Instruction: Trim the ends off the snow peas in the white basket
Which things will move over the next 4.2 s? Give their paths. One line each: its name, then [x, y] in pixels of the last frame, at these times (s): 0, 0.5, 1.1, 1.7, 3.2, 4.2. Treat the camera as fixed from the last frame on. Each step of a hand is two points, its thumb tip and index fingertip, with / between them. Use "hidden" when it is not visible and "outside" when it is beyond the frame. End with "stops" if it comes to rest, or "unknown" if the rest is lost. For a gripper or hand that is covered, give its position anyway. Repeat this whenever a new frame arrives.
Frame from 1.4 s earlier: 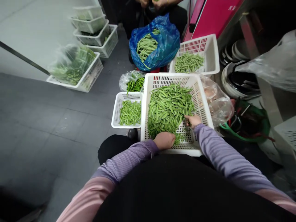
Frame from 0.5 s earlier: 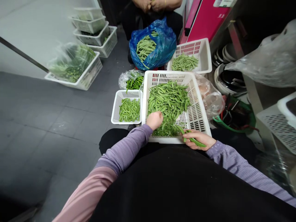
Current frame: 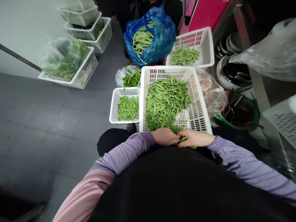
handful of green snow peas: [184, 139] [184, 121] [189, 130] [187, 134] [188, 140] hidden
left hand: [175, 140]/[171, 142] [169, 133]/[173, 133] [175, 124]/[175, 123] [175, 135]/[174, 134] [178, 132]/[173, 136] [180, 126]/[174, 130]
right hand: [179, 145]/[179, 141] [177, 113]/[181, 114] [178, 124]/[182, 123] [176, 128]/[181, 126] [178, 138]/[181, 135] unknown

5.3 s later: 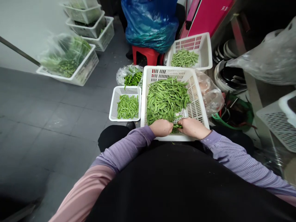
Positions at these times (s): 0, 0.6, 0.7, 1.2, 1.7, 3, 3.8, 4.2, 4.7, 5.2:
handful of green snow peas: [178, 127] [179, 121] [180, 120] [181, 125] [182, 123] [186, 119] [193, 134] [183, 130] hidden hidden
left hand: [172, 128]/[169, 130] [172, 121]/[172, 125] [173, 120]/[174, 124] [172, 126]/[172, 130] [171, 123]/[170, 126] [171, 125]/[169, 127] [167, 119]/[168, 118] [173, 132]/[170, 135] [168, 133]/[170, 135] [166, 136]/[165, 138]
right hand: [178, 128]/[180, 128] [177, 123]/[179, 123] [179, 121]/[181, 120] [176, 126]/[175, 124] [174, 124]/[177, 125] [180, 115]/[182, 116] [182, 129]/[183, 128] [177, 134]/[178, 132] unknown

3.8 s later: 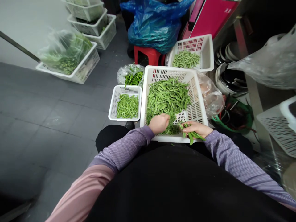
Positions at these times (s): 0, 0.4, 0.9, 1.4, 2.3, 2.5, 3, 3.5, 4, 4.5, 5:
handful of green snow peas: [192, 135] [183, 131] hidden hidden hidden hidden hidden hidden hidden hidden hidden
handful of green snow peas: hidden hidden hidden hidden hidden hidden [180, 125] [191, 116] [181, 123] [194, 111] [183, 123]
left hand: [167, 119]/[168, 118] [172, 133]/[169, 135] [168, 133]/[169, 135] [166, 137]/[164, 138] [168, 131]/[165, 130] [168, 131]/[165, 130] [176, 126]/[177, 131] [167, 130]/[166, 133] [175, 127]/[172, 131] [166, 130]/[166, 131] [171, 121]/[172, 120]
right hand: [182, 131]/[182, 129] [177, 135]/[177, 133] unknown

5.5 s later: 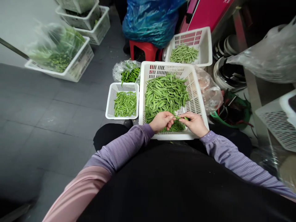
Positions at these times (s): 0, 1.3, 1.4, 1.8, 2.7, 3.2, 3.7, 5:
handful of green snow peas: [184, 119] [182, 118] [179, 118] [204, 107] [182, 123] [195, 114] [188, 118] [180, 113]
left hand: [173, 117]/[175, 120] [174, 120]/[173, 123] [174, 116]/[173, 120] [163, 130]/[166, 129] [173, 125]/[176, 128] [166, 127]/[169, 123] [174, 127]/[174, 131] [166, 121]/[165, 123]
right hand: [177, 120]/[177, 119] [171, 124]/[177, 125] [173, 119]/[179, 122] [197, 107]/[196, 109] [180, 124]/[177, 124] [191, 114]/[193, 114] [181, 118]/[181, 115] [175, 114]/[174, 113]

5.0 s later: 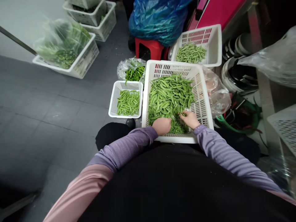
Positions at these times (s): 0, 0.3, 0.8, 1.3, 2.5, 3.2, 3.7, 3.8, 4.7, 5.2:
handful of green snow peas: [184, 115] [184, 125] [194, 117] [196, 124] [186, 115] [184, 126] [192, 133] [191, 132] [182, 114] [185, 131]
left hand: [170, 123]/[169, 125] [175, 121]/[176, 125] [168, 124]/[166, 128] [176, 131]/[174, 135] [172, 121]/[170, 123] [177, 125]/[176, 127] [175, 124]/[176, 120] [178, 129]/[177, 126] [169, 130]/[169, 131] [179, 126]/[176, 128]
right hand: [179, 116]/[178, 114] [183, 125]/[177, 122] [188, 119]/[185, 116] [186, 125]/[184, 121] [179, 108]/[181, 110] [178, 117]/[179, 118] [184, 127]/[182, 129] [182, 128]/[181, 130] [178, 115]/[182, 114] [178, 120]/[181, 125]

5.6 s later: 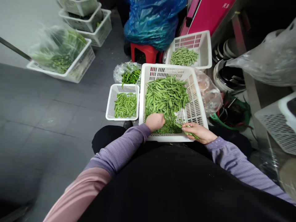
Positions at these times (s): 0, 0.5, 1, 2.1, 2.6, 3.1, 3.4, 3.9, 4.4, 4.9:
handful of green snow peas: [191, 133] [185, 131] [180, 120] [179, 121] [185, 121] [191, 122] [187, 127] [183, 134] [188, 114] [184, 123]
left hand: [164, 120]/[162, 122] [174, 136]/[170, 139] [171, 124]/[172, 128] [172, 124]/[171, 124] unknown
right hand: [180, 129]/[183, 130] [180, 139]/[181, 137] [179, 109]/[179, 115] [177, 122]/[175, 122] unknown

